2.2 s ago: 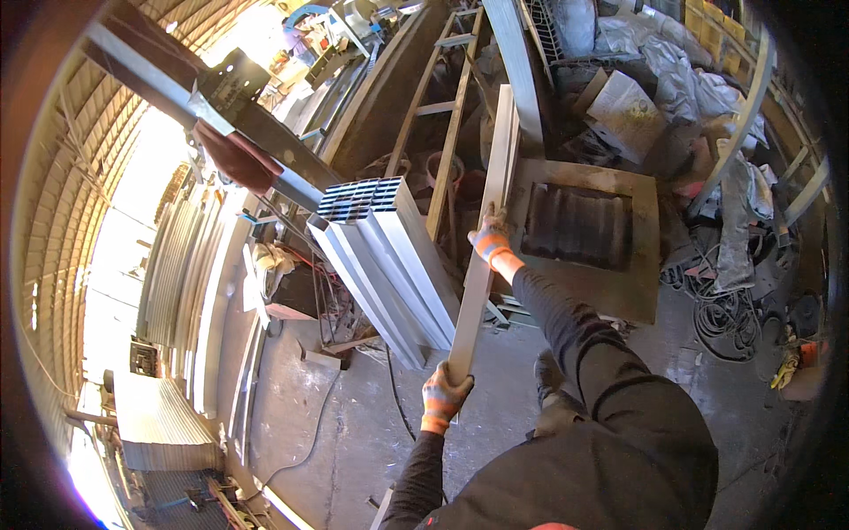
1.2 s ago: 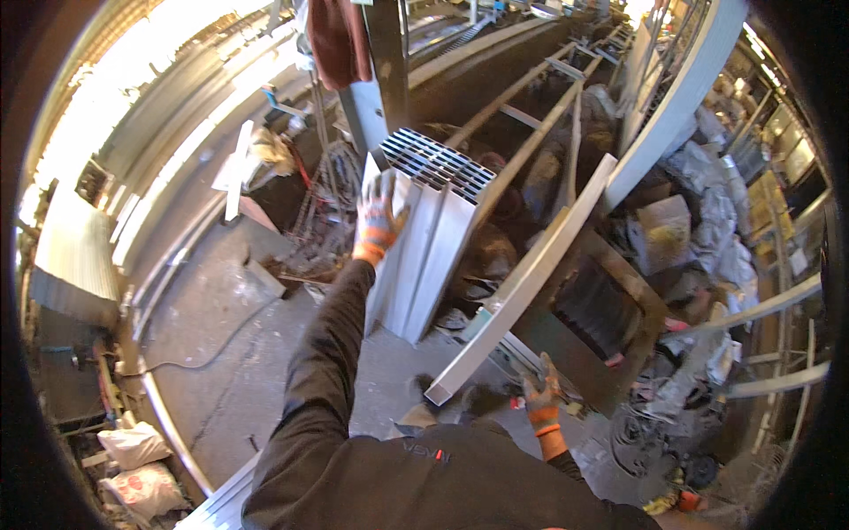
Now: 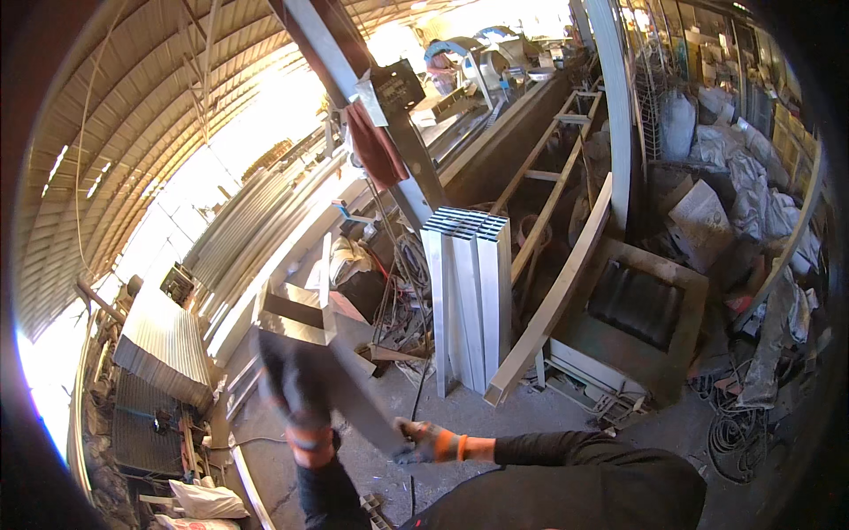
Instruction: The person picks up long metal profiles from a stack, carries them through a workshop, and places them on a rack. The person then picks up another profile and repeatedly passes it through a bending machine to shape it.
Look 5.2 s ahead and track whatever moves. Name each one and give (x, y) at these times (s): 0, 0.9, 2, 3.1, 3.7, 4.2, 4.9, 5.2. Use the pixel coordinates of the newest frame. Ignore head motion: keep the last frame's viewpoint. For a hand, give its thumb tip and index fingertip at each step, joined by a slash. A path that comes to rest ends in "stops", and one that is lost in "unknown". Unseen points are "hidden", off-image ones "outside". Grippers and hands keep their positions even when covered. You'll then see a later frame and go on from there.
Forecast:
long rectangular metal tube: (348, 391) (585, 416) (614, 356) (604, 338) (620, 361) (565, 438) (618, 326) (627, 327)
left hand: (301, 363)/(276, 329) (441, 516)/(438, 518) (513, 469)/(521, 464) (523, 464)/(522, 461) (540, 475)/(537, 474) outside (563, 452)/(551, 427) (572, 442)/(561, 414)
right hand: (401, 451)/(391, 429) (630, 347)/(655, 346) (630, 309)/(634, 294) (619, 299)/(624, 290) (631, 315)/(637, 300) (559, 432)/(569, 414) (626, 285)/(634, 273) (635, 285)/(643, 269)

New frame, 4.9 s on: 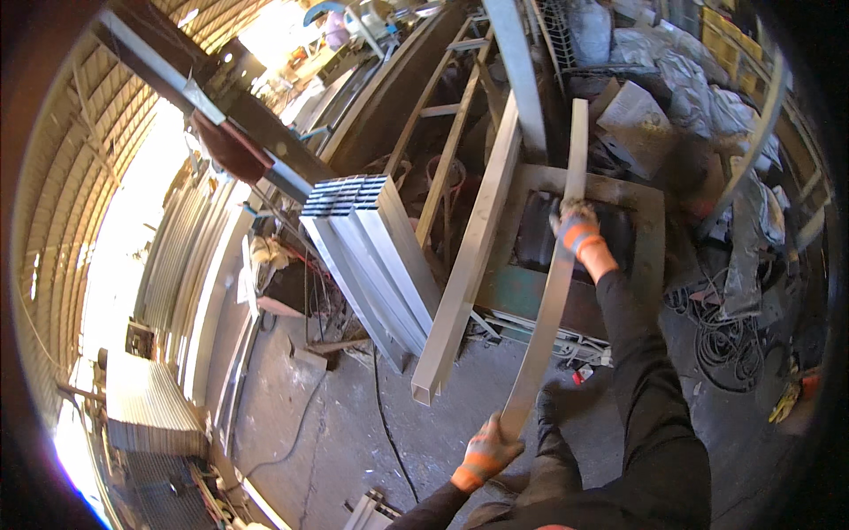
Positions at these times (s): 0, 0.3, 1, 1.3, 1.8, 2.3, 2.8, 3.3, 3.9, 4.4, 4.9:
long rectangular metal tube: (557, 278) (569, 277) (502, 417) (509, 392) (567, 258) (541, 347) (469, 464) (350, 526) (359, 506) (544, 370) (570, 294)
left hand: (522, 446)/(501, 417) (529, 435)/(508, 402) outside outside/(416, 522) (534, 398)/(514, 366) (469, 510)/(454, 481) outside outside outside/(361, 500) (435, 500)/(441, 501) (518, 393)/(537, 411)
right hand: (558, 220)/(567, 203) (570, 217)/(577, 196) (469, 442)/(480, 417) (503, 397)/(507, 370) (566, 199)/(570, 188) (539, 313)/(543, 291) (452, 448)/(458, 424) (409, 483)/(373, 466) outside/(380, 460) (549, 335)/(586, 316) (576, 210)/(577, 192)

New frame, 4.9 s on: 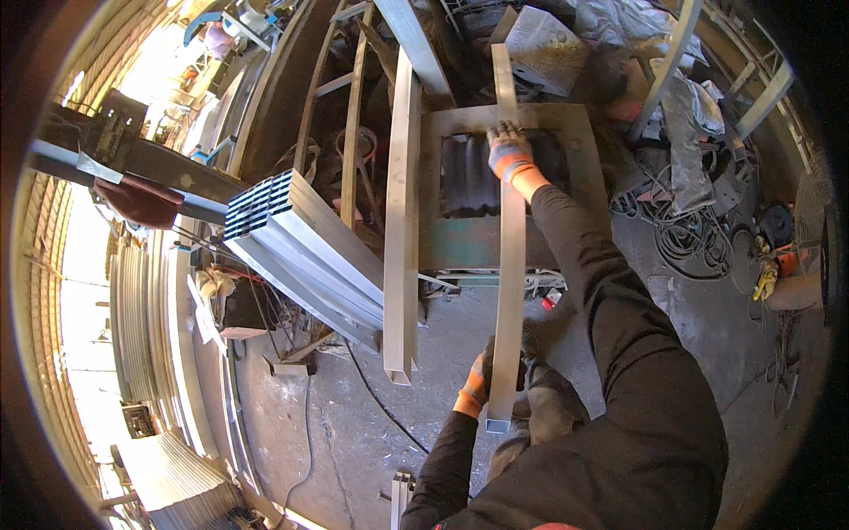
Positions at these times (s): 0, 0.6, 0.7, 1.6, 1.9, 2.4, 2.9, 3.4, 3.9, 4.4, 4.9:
long rectangular metal tube: (512, 232) (497, 347) (492, 376) (499, 214) (509, 219) (484, 379) (491, 352) (511, 231) (490, 347) (474, 376) (508, 195)
left hand: (490, 345)/(516, 356) (473, 465)/(484, 464) (469, 488)/(476, 482) (505, 340)/(489, 345) (503, 366)/(489, 368) (465, 503)/(459, 493) (469, 495)/(451, 467) (520, 352)/(487, 325) (475, 486)/(451, 458) (462, 512)/(440, 488) (518, 336)/(490, 315)
right hand: (495, 145)/(492, 127) (486, 292)/(486, 267) (480, 332)/(479, 305) (480, 145)/(482, 131) (501, 167)/(499, 150) (472, 353)/(470, 324) (494, 297)/(492, 267) (493, 144)/(496, 125) (477, 293)/(478, 263) (480, 346)/(472, 320) (489, 138)/(494, 123)

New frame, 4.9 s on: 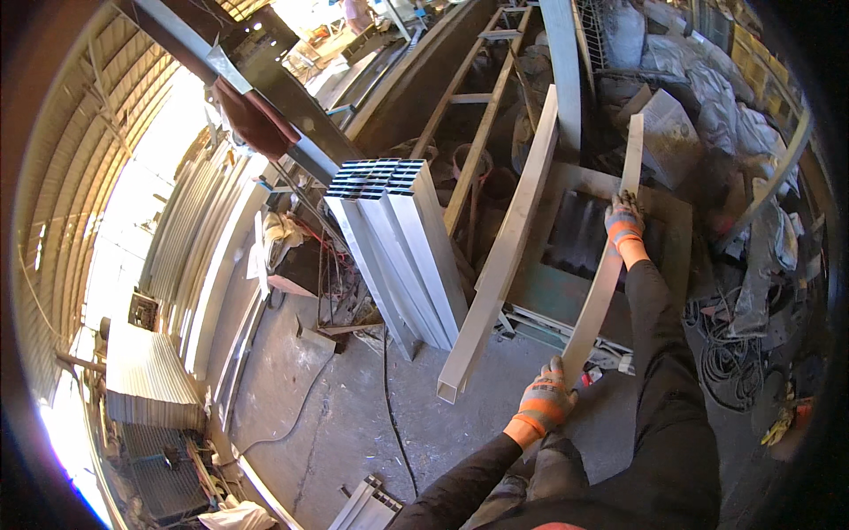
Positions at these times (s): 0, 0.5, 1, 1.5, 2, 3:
long rectangular metal tube: (610, 265) (581, 342) (496, 465) (440, 408) (506, 204) (488, 236)
left hand: (572, 394)/(555, 366) (494, 487)/(482, 457) outside/(402, 520) (414, 522)/(392, 506) (464, 352)/(438, 337) (410, 396)/(388, 385)
right hand: (607, 207)/(615, 194) (577, 296)/(587, 277) (498, 414)/(503, 397) (471, 383)/(477, 359) (553, 364)/(556, 341) (394, 257)/(388, 226)

